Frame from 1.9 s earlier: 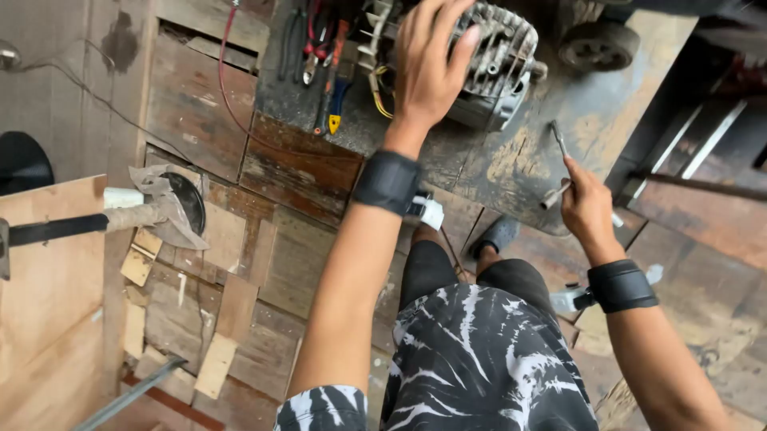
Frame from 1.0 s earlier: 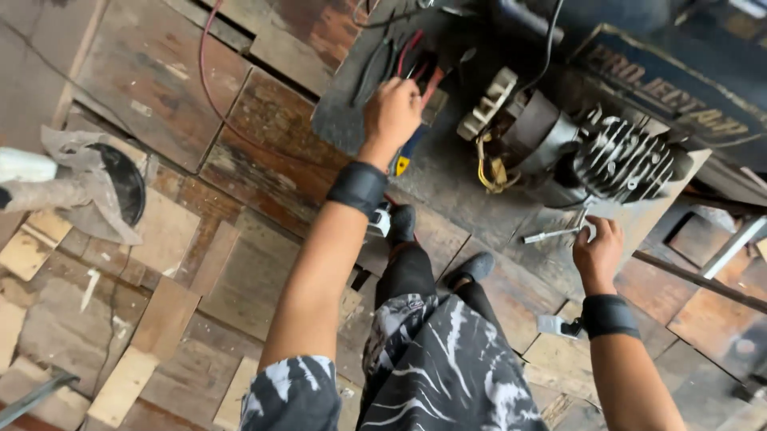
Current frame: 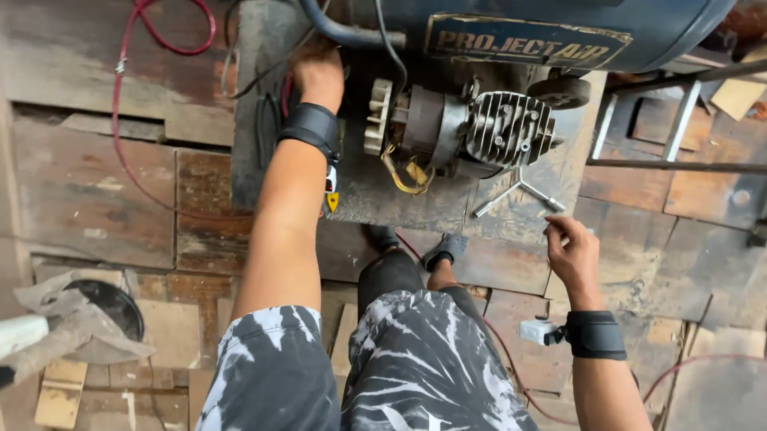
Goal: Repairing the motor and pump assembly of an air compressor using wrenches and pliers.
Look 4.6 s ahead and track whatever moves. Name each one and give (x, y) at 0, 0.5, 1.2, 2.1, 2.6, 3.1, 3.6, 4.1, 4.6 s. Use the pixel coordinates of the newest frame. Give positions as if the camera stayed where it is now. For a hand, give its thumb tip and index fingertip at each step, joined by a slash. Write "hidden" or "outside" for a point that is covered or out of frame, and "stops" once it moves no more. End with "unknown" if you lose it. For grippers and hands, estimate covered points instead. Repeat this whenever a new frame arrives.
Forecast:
silver combination wrench: hidden (393, 155) (535, 193) (516, 178) (512, 188) (508, 181) (477, 193) (511, 179) (493, 190)
left hand: (325, 52)/(325, 54) (380, 171)/(370, 167) (535, 97)/(535, 60) (532, 96)/(536, 70) (534, 95)/(540, 71) (538, 99)/(544, 74) stops
right hand: (552, 225)/(548, 217) (529, 219)/(529, 198) (546, 214)/(541, 190) (512, 210)/(521, 191) (519, 205)/(507, 202) (513, 196)/(500, 192) (475, 195)/(470, 199) (513, 190)/(504, 196) (492, 193)/(483, 196)

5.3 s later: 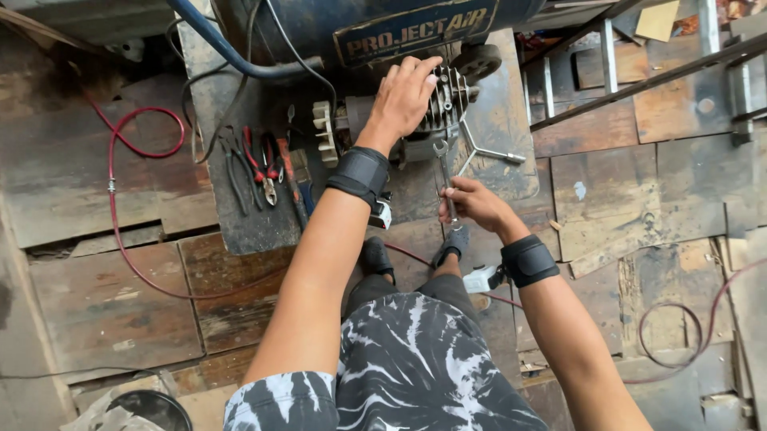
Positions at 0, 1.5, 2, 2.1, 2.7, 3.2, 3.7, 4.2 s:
silver combination wrench: (447, 183) (454, 152) (430, 172) (423, 178) (463, 179) (491, 171) (453, 178) (442, 170)
left hand: (433, 78)/(438, 58) (433, 88)/(433, 76) (432, 81)/(431, 60) (439, 79)/(439, 55) (441, 81)/(440, 57) (434, 82)/(432, 59) (431, 89)/(430, 70) (441, 93)/(438, 73)
right hand: (448, 189)/(444, 196) (448, 149)/(452, 161) (430, 169)/(425, 185) (424, 167)/(416, 181) (475, 192)/(473, 181) (496, 195)/(485, 166) (448, 169)/(444, 182) (439, 149)/(434, 174)

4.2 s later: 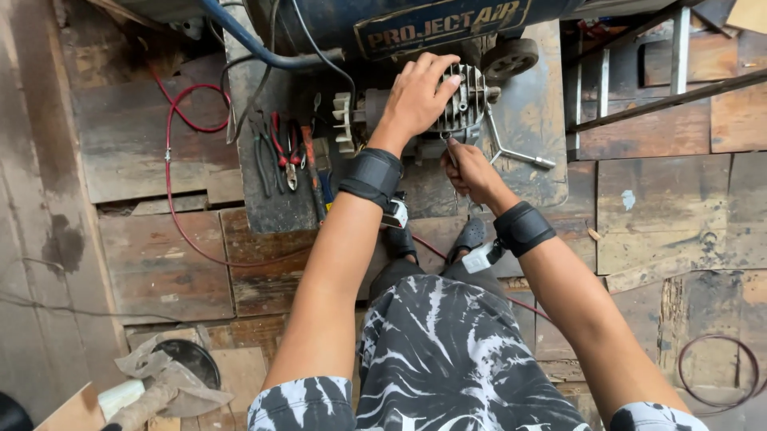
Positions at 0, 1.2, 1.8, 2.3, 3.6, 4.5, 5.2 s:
silver combination wrench: (454, 160) (473, 154) (462, 146) (450, 162) (439, 158) (475, 139) (447, 164)
right hand: (453, 138)/(446, 164) (458, 133)/(450, 158) (450, 135)/(446, 161) (449, 145)/(437, 161) (442, 155)/(428, 162) (471, 139)/(470, 139) (446, 175)/(438, 174)

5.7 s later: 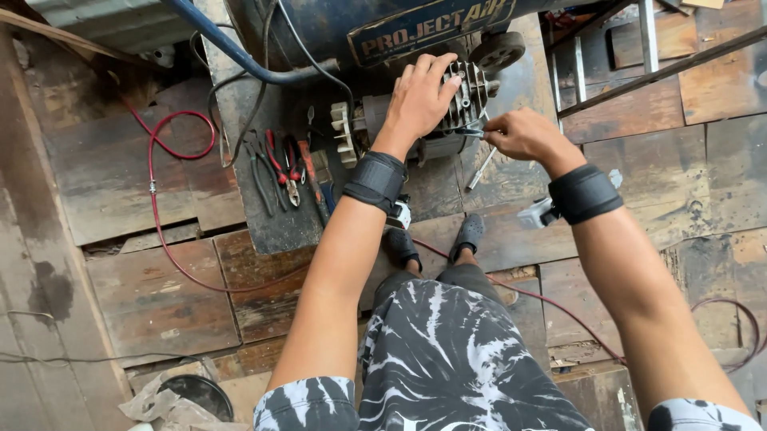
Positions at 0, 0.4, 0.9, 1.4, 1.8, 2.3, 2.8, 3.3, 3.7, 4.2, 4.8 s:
silver combination wrench: (487, 134) (479, 142) (417, 159) (478, 160) (477, 132) (475, 128) (457, 140) (414, 157) (462, 142) (473, 121) (450, 150)
left hand: (455, 80)/(453, 55) (456, 78)/(453, 54) (448, 74)/(445, 47) (445, 111)/(434, 78) (426, 138)/(428, 96) (417, 145)/(431, 98) (407, 130)/(421, 89) (401, 142)/(424, 94) (408, 124)/(423, 91) (409, 143)/(424, 99) (413, 149)/(427, 101)
right hand: (486, 136)/(487, 133) (479, 143)/(476, 147) (418, 155)/(411, 158) (480, 165)/(474, 177) (476, 132)/(474, 134) (475, 131)/(472, 126) (460, 136)/(457, 142) (409, 144)/(402, 148) (461, 154)/(456, 162) (467, 126)/(474, 120) (451, 153)/(456, 161)

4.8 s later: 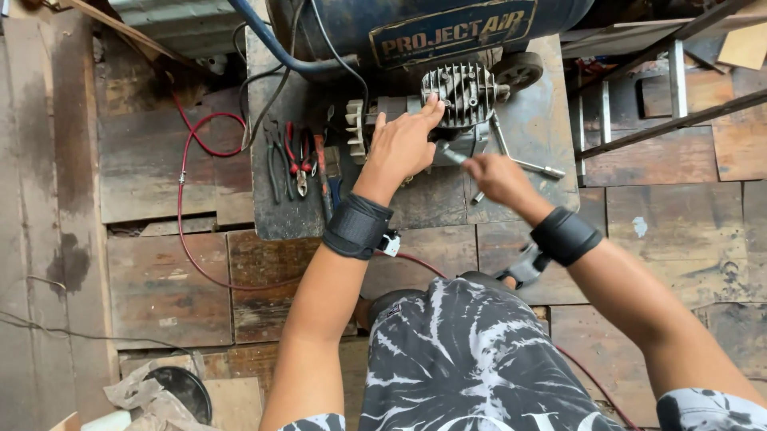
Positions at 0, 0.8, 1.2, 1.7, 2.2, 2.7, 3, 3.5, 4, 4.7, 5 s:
silver combination wrench: (465, 160) (466, 153) (469, 152) (483, 133) (444, 159) (485, 140) (480, 135) (433, 167) (486, 140) (473, 146) (435, 169)
right hand: (465, 162)/(471, 172) (466, 156)/(465, 172) (468, 155)/(465, 167) (482, 135)/(483, 135) (444, 158)/(438, 169) (482, 137)/(482, 144) (476, 136)/(479, 142) (431, 166)/(427, 181) (485, 140)/(487, 146) (471, 142)/(475, 158) (439, 150)/(431, 164)

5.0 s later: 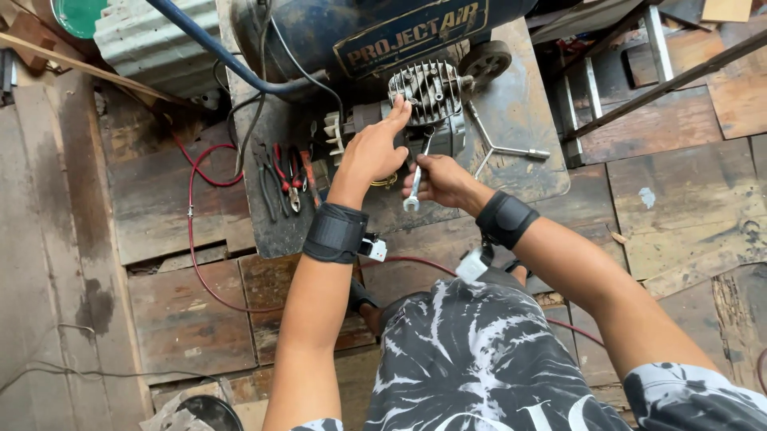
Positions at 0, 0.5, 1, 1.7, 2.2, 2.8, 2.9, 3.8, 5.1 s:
silver combination wrench: (418, 174) (451, 133) (449, 149) (450, 149) (437, 159) (469, 176) (484, 159) (471, 84) (449, 183)
compressor motor and finned pump assembly: (398, 121) (398, 121) (398, 121) (398, 121) (398, 121) (398, 121) (398, 121) (403, 136) (401, 141)
left hand: (396, 151)/(409, 101) (397, 152)/(406, 101) (394, 151)/(405, 102) (389, 154)/(404, 106) (388, 152)/(404, 106) (393, 150)/(408, 112) (389, 144)/(401, 114) (372, 175)/(376, 181) (422, 208)/(408, 122)
right hand: (421, 154)/(414, 169) (438, 130)/(462, 139) (441, 142)/(458, 168) (444, 140)/(458, 162) (432, 153)/(442, 178) (464, 178)/(473, 194) (472, 176)/(492, 186) (461, 86)/(473, 111) (443, 180)/(445, 190)

